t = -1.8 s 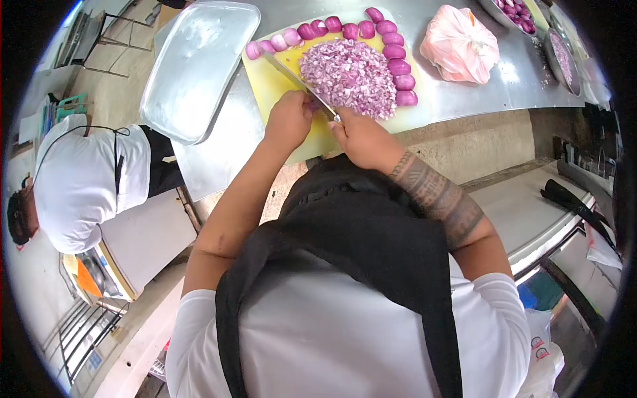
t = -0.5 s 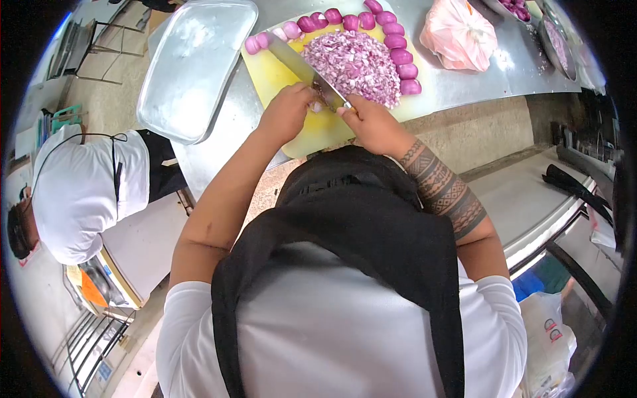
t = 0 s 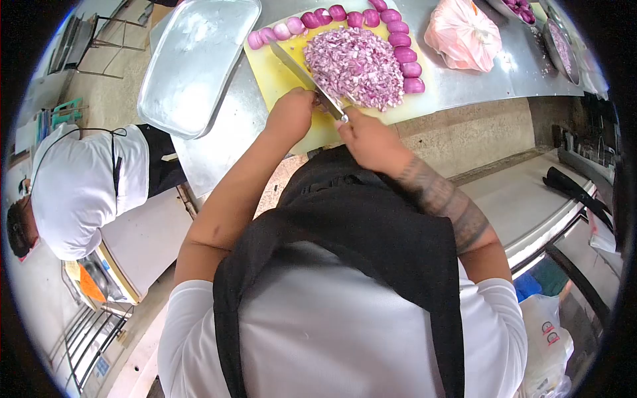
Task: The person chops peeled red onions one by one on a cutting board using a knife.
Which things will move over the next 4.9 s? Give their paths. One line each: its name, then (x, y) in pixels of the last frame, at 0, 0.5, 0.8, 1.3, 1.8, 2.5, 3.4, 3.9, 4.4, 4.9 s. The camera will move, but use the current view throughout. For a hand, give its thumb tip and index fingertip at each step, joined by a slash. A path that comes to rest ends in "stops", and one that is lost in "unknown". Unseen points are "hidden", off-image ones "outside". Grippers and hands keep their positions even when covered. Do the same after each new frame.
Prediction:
cleaver knife: (307, 80) (301, 81) (302, 74) (308, 115) (384, 39) (341, 89) (302, 66) (298, 70) (292, 77) (309, 73)
peeled red onion half: (256, 40) (256, 40) (256, 40) (256, 40) (258, 35) (250, 64) (318, 101) (315, 103) (311, 105) (316, 103)
left hand: (314, 105)/(313, 103) (314, 109)/(311, 106) (312, 109)/(309, 107) (207, 76)/(208, 70) (258, 44)/(266, 24) (254, 49)/(244, 53) (318, 106)/(313, 95) (316, 107)/(309, 98) (314, 108)/(307, 105) (318, 110)/(313, 98)
right hand: (339, 123)/(349, 125) (333, 128)/(343, 129) (329, 118)/(336, 119) (349, 145)/(354, 141) (435, 95)/(425, 84) (395, 109)/(392, 105) (346, 100)/(351, 96) (342, 106)/(348, 99) (334, 118)/(342, 111) (353, 111)/(356, 98)

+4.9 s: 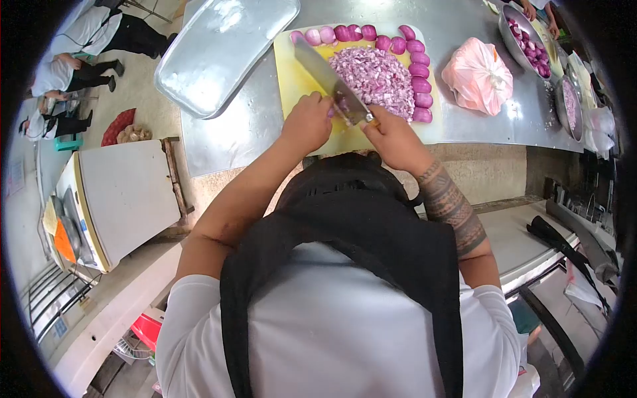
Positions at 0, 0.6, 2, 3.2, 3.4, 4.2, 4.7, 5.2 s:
cleaver knife: (332, 82) (356, 66) (328, 84) (307, 85) (316, 86) (303, 91) (302, 91) (351, 67)
peeled red onion half: (329, 111) (324, 115) (323, 114) (320, 113) (317, 120) (320, 117) (319, 118) hidden
left hand: (330, 119)/(328, 107) (334, 92)/(332, 88) (324, 118)/(319, 111) (322, 119)/(315, 114) (318, 117)/(317, 110) (318, 122)/(318, 116) (314, 123)/(313, 118) (335, 121)/(323, 114)
right hand: (365, 126)/(369, 115) (384, 120)/(386, 105) (363, 125)/(370, 120) (338, 137)/(347, 131) (351, 131)/(358, 123) (334, 144)/(343, 137) (331, 146)/(339, 137) (365, 120)/(375, 113)

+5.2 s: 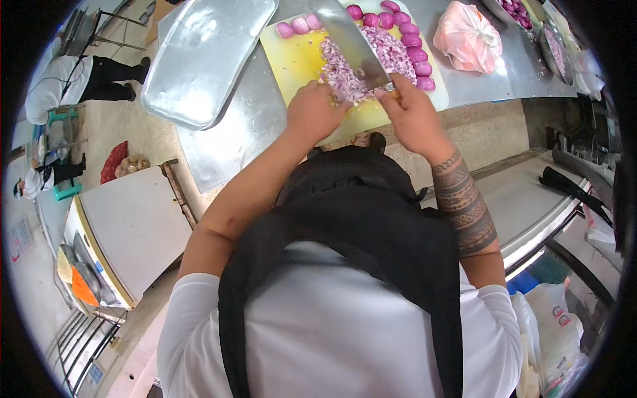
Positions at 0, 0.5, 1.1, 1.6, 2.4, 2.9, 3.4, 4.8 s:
cleaver knife: (351, 44) (330, 66) (297, 70) (327, 42) (302, 65) (354, 56) (373, 76) (313, 49)
peeled red onion half: (285, 30) (285, 30) (285, 30) (285, 30) (285, 30) (272, 26) (276, 36) (321, 86)
left hand: (342, 103)/(328, 99) (315, 93)/(309, 87) (302, 92)/(302, 89) (302, 80)/(305, 75) (298, 85)/(301, 81) (266, 39)/(274, 15) (282, 36)/(272, 32) (319, 93)/(316, 78)
right hand: (378, 94)/(384, 87) (376, 109)/(379, 98) (345, 99)/(345, 87) (364, 87)/(368, 77) (334, 113)/(342, 106) (391, 105)/(390, 95) (440, 126)/(435, 107) (352, 87)/(356, 90)

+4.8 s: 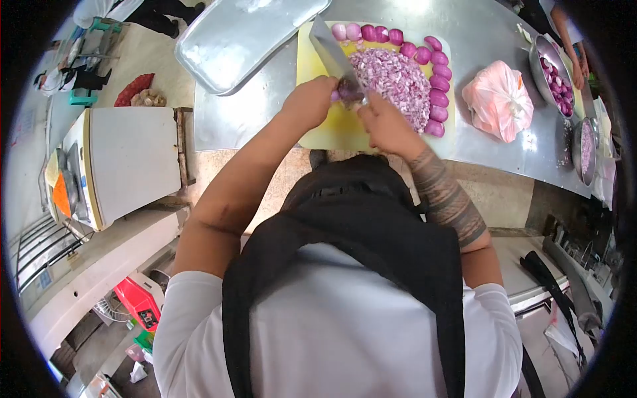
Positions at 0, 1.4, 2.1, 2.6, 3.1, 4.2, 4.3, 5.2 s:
cleaver knife: (336, 60) (328, 72) (327, 69) (318, 71) (312, 78) (323, 71) (335, 64) (385, 66)
left hand: (330, 101)/(333, 87) (332, 97)/(328, 94) (326, 100)/(325, 93) (322, 105)/(323, 105) (323, 105)/(322, 103) (317, 98)/(316, 95) (322, 84)/(322, 80) (321, 28)/(335, 14)
right hand: (357, 107)/(363, 111) (351, 126)/(362, 125) (349, 116)/(357, 114) (336, 122)/(348, 118) (329, 131)/(342, 128) (339, 119)/(349, 117) (349, 116)/(360, 115) (395, 126)/(395, 124)

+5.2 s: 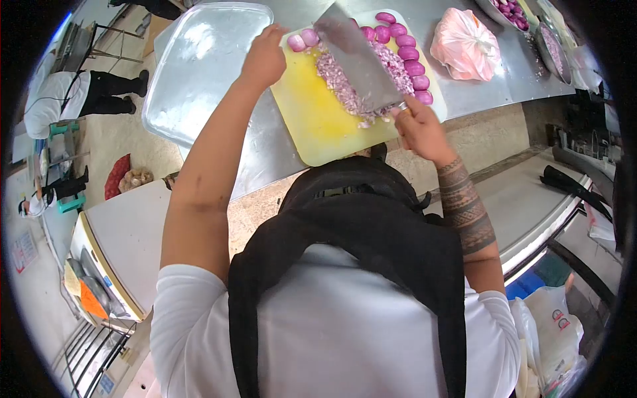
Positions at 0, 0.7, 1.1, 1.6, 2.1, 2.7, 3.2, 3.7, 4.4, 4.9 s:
cleaver knife: (358, 60) (363, 120) (336, 82) (313, 79) (309, 81) (314, 82) (308, 83) (316, 80) (302, 91) (297, 90)
peeled red onion half: (296, 43) (271, 34) (326, 112) (326, 110) (322, 112) (322, 113) (321, 113) (318, 115) (318, 110) (315, 115)
left hand: (278, 46)/(285, 28) (285, 37)/(266, 40) (332, 119)/(319, 109) (322, 120)/(318, 108) (322, 118)/(317, 108) (325, 118)/(317, 110) (323, 114)/(316, 111) (315, 118)/(317, 110) (313, 120)/(314, 117) (314, 121)/(314, 119)
right hand: (392, 112)/(390, 110) (423, 148)/(419, 137) (377, 121)/(379, 115) (354, 114)/(355, 111) (347, 118)/(350, 113) (354, 126)/(360, 125) (345, 125)/(354, 119) (355, 122)/(363, 118) (338, 138)/(345, 129) (333, 140)/(341, 132)

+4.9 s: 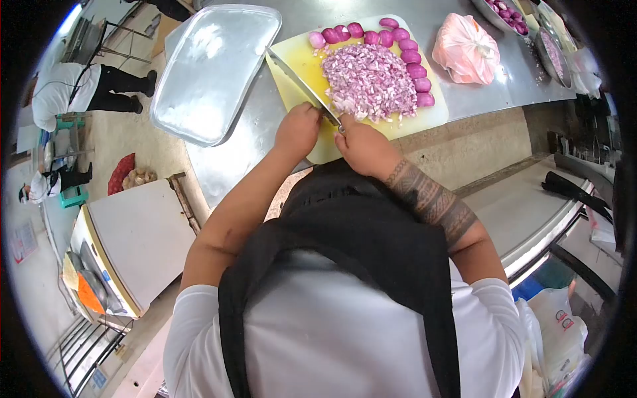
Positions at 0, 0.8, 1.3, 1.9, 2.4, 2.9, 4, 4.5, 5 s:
cleaver knife: (304, 88) (333, 98) (341, 103) (330, 76) (330, 76) (330, 77) (334, 79) (323, 75) (323, 79)
peeled red onion half: (317, 40) (321, 42) (315, 35) (333, 98) (336, 98) (334, 105) (334, 107) (332, 104) (329, 110)
left hand: (319, 120)/(319, 118) (322, 44)/(317, 31) (317, 42)/(301, 37) (333, 107)/(328, 96) (334, 109)/(329, 101) (333, 110)/(328, 103) (331, 108)/(330, 101) (329, 108)/(328, 104) (325, 114)/(324, 106)
right hand: (337, 136)/(345, 129) (376, 146)/(382, 136) (379, 132)/(386, 127) (372, 119)/(378, 117) (364, 120)/(371, 122) (359, 129)/(365, 129) (368, 125)/(375, 120) (349, 122)/(359, 118) (351, 126)/(359, 123)

